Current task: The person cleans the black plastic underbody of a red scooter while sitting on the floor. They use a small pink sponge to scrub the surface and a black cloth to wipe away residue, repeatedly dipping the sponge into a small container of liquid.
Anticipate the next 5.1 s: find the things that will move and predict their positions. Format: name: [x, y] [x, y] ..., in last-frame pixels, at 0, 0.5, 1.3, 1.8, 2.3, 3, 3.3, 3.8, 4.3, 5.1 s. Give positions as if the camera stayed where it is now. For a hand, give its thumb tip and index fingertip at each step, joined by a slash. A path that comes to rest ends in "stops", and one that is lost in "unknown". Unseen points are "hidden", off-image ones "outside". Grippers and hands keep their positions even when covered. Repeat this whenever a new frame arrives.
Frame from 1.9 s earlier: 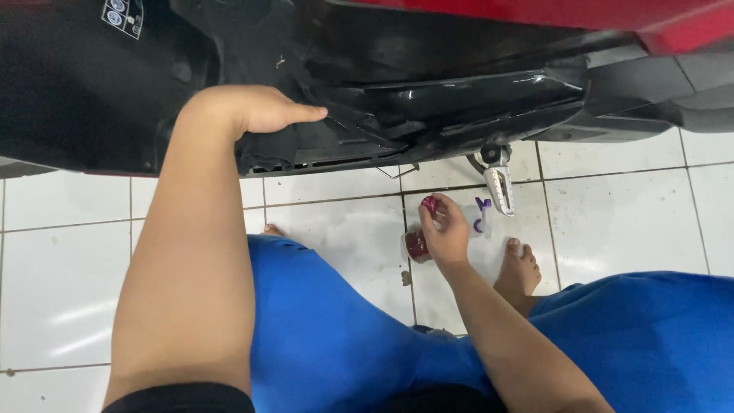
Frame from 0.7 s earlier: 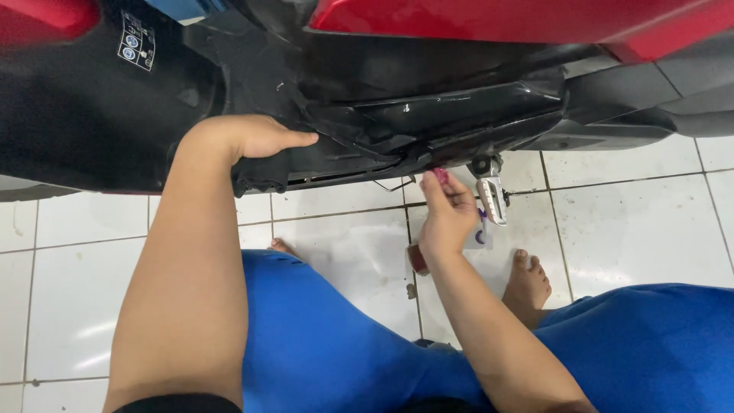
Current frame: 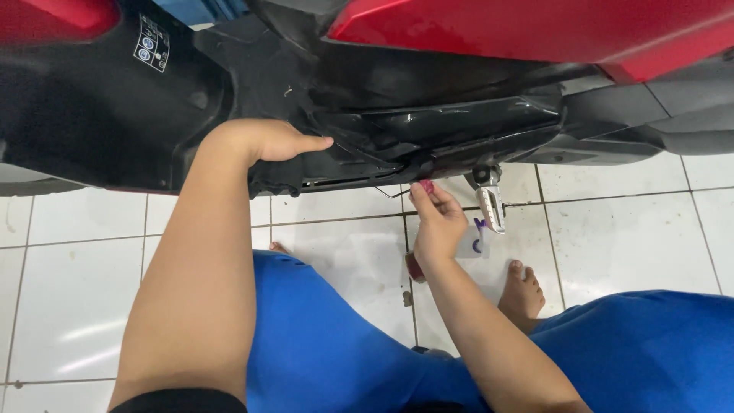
small pink sponge: [427, 186] [443, 184] [431, 187] [432, 185] [404, 187] [379, 184] [394, 180] [384, 180] hidden hidden
black cloth: [275, 176] [276, 176] [276, 173] [272, 172] [252, 184] [242, 181] [248, 180] [269, 176] [259, 176] [258, 180]
left hand: [337, 144]/[295, 145] [337, 147]/[294, 145] [339, 145]/[297, 144] [334, 141]/[289, 140] [301, 148]/[261, 152] [292, 144]/[255, 151] [297, 144]/[259, 146] [315, 141]/[281, 141] [303, 141]/[272, 140] [303, 143]/[269, 147]
right hand: [412, 183]/[425, 183] [430, 180]/[445, 181] [419, 182]/[432, 183] [426, 181]/[437, 183] [397, 190]/[402, 183] [374, 196]/[367, 200] [394, 195]/[387, 197] [378, 193]/[373, 195] [381, 184]/[369, 177] [363, 158]/[347, 152]

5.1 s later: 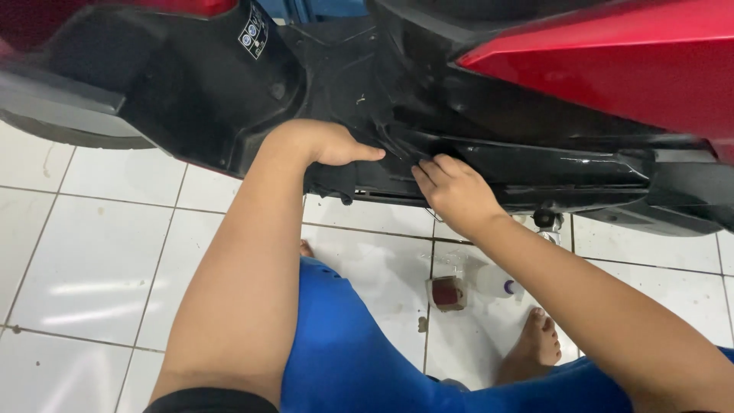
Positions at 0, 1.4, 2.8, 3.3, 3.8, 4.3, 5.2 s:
black cloth: [333, 180] [326, 186] [329, 181] [329, 196] [339, 193] [343, 195] [332, 199]
left hand: [391, 154]/[345, 150] [377, 168]/[343, 157] [343, 145]/[341, 141] [346, 203]/[345, 167] [363, 188]/[352, 156] [369, 180]/[355, 153] [365, 186]/[342, 155]
right hand: [429, 179]/[417, 170] [404, 150]/[396, 143] [410, 143]/[399, 137] [408, 136]/[400, 132] [398, 122]/[393, 117] [394, 103]/[387, 97] [391, 141]/[381, 133]

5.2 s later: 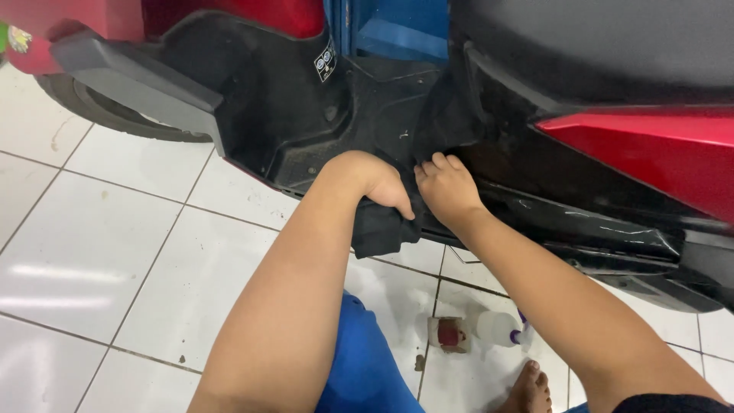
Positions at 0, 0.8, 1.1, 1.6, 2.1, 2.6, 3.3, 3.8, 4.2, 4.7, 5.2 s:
small pink sponge: hidden hidden hidden hidden hidden hidden [507, 224] [490, 227] [528, 221] [558, 237] [547, 237]
black cloth: [380, 227] [381, 227] [377, 225] [375, 226] [377, 225] [383, 224] [387, 226] [390, 227] [386, 221] [400, 227] [396, 223]
left hand: [421, 221]/[392, 186] [419, 223]/[391, 186] [412, 219]/[385, 184] [412, 221]/[384, 183] [422, 223]/[389, 183] [428, 224]/[394, 186] [433, 224]/[402, 189] [433, 221]/[405, 187] [427, 216]/[400, 185] [443, 227]/[416, 191] [436, 220]/[412, 196]
right hand: [427, 180]/[419, 171] [428, 177]/[417, 169] [438, 192]/[431, 185] [445, 198]/[436, 190] [452, 204]/[443, 198] [467, 215]/[461, 208] [510, 229]/[503, 224] [496, 233]/[486, 229] [533, 230]/[527, 218] [561, 242]/[558, 233] [549, 240]/[547, 234]

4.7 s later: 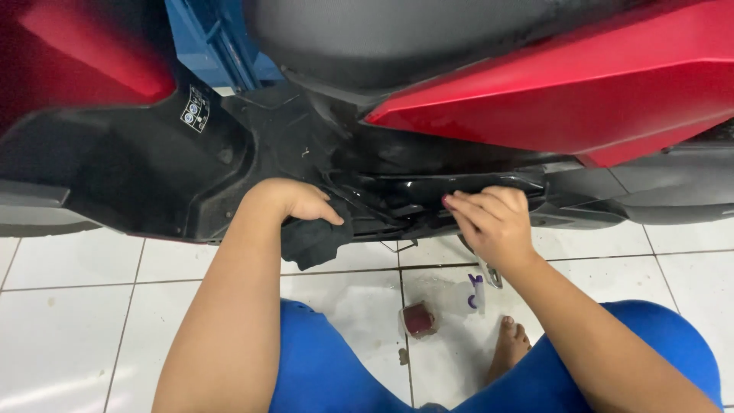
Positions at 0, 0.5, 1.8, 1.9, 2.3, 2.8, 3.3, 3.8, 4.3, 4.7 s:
small pink sponge: [447, 202] [438, 205] [494, 178] [505, 177] [506, 167] [507, 165] [527, 158] [494, 164] [490, 185] [478, 204]
black cloth: [312, 240] [309, 237] [350, 237] [356, 243] [378, 238] [362, 237] [351, 230] [352, 231] [340, 231] [349, 232]
left hand: [345, 227]/[324, 200] [340, 223]/[322, 206] [378, 231]/[378, 219] [377, 236]/[381, 224] [399, 233]/[401, 211] [384, 227]/[389, 216] [378, 222]/[375, 213] [378, 219]/[369, 209] [366, 221]/[358, 210] [374, 219]/[366, 207]
right hand: [453, 205]/[445, 199] [442, 207]/[436, 203] [500, 179]/[496, 173] [510, 177]/[508, 172] [514, 167]/[507, 164] [513, 163]/[512, 160] [531, 157]/[533, 156] [502, 165]/[496, 158] [491, 188]/[491, 178] [483, 207]/[479, 201]

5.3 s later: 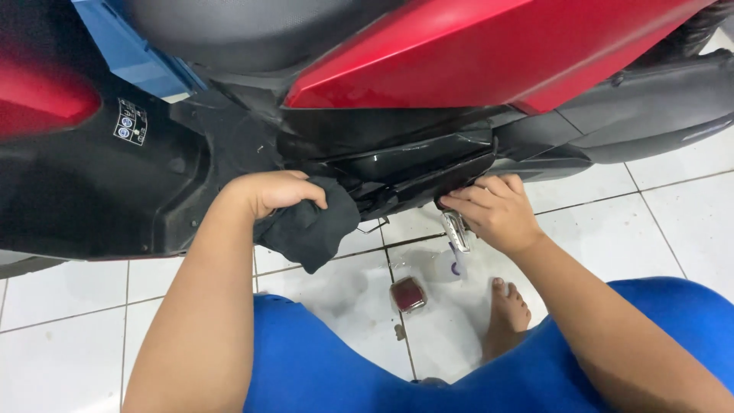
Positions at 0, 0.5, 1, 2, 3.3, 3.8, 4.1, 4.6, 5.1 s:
small pink sponge: [445, 200] [452, 181] [440, 183] hidden hidden hidden hidden hidden hidden
black cloth: [309, 227] [312, 222] [305, 226] [262, 237] [250, 249] stops
left hand: [328, 209]/[326, 200] [330, 205]/[327, 194] [327, 207]/[321, 198] [291, 218]/[272, 203] [279, 227]/[256, 217] [280, 226]/[257, 212] [281, 225]/[255, 209] [284, 229]/[256, 210] [278, 229]/[250, 212]
right hand: [452, 201]/[446, 200] [450, 190]/[440, 193] [447, 184]/[438, 185] [404, 292]/[396, 288] [408, 304]/[408, 311] [413, 304]/[413, 310] [417, 306]/[416, 306] [412, 310]/[413, 313] [414, 309]/[414, 315]

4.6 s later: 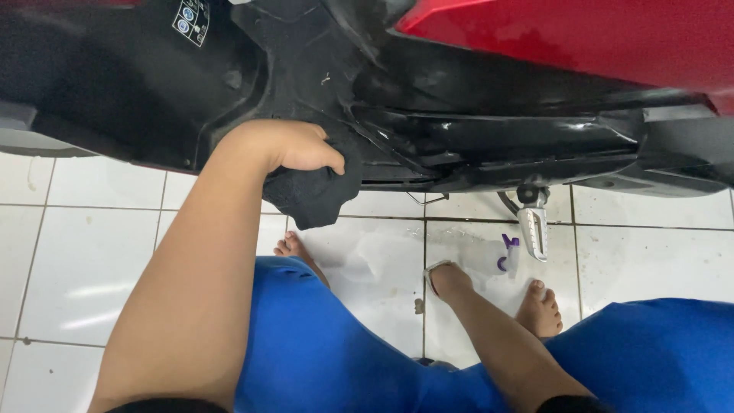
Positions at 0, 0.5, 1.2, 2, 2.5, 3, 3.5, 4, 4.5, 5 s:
small pink sponge: hidden hidden hidden [575, 100] [584, 103] [581, 100] [587, 95] [609, 93] [597, 88] [511, 88]
black cloth: [314, 187] [308, 188] [318, 184] [327, 178] [321, 180] [320, 179] [327, 179] [329, 174] [330, 179] [323, 179]
left hand: [350, 176]/[317, 145] [342, 175]/[309, 146] [357, 167]/[327, 141] [373, 170]/[341, 143] [367, 168]/[328, 138] [362, 165]/[329, 135] [367, 169]/[336, 141] [370, 159]/[336, 131] [373, 165]/[341, 138] [370, 167]/[334, 139]
right hand: [441, 284]/[440, 287] [444, 285]/[443, 291] [447, 284]/[447, 283] [561, 105]/[566, 102] [583, 103]/[584, 106] [579, 102]/[582, 100] [602, 93]/[585, 93] [619, 92]/[611, 92] [608, 89]/[596, 85] [535, 88]/[503, 84]

